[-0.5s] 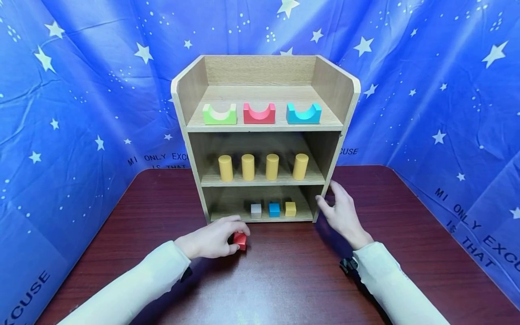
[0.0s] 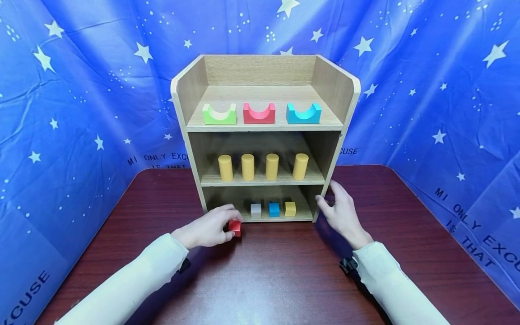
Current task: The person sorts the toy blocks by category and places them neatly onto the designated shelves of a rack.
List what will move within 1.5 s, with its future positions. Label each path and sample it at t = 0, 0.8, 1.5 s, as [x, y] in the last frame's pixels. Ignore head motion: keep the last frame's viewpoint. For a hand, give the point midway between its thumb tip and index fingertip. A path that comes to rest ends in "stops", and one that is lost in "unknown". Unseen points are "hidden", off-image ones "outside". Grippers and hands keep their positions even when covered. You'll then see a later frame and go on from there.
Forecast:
red cube block: [235, 228] [234, 213] [235, 212]
left hand: [241, 229] [239, 214] [241, 212]

